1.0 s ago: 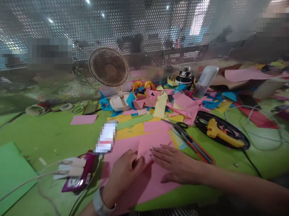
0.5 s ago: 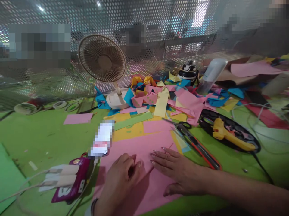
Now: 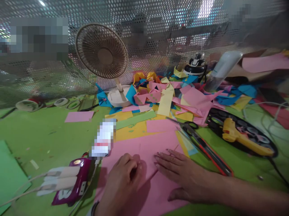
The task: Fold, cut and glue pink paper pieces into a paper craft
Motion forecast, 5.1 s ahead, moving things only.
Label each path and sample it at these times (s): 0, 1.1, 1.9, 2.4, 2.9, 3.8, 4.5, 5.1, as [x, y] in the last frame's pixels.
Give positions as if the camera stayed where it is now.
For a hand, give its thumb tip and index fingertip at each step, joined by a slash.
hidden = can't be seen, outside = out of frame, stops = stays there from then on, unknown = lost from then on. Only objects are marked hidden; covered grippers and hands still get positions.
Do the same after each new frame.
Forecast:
left hand: [141, 165]/[136, 175] [141, 165]/[136, 175] [141, 171]/[157, 160] [134, 175]/[160, 163] [161, 169]/[172, 160] outside/[145, 201] outside outside
right hand: [172, 203]/[156, 167] [172, 200]/[156, 166] [172, 199]/[157, 165] [181, 186]/[170, 149] [182, 186]/[171, 151] [182, 186]/[171, 151] [169, 156]/[169, 142] [166, 145]/[164, 140]

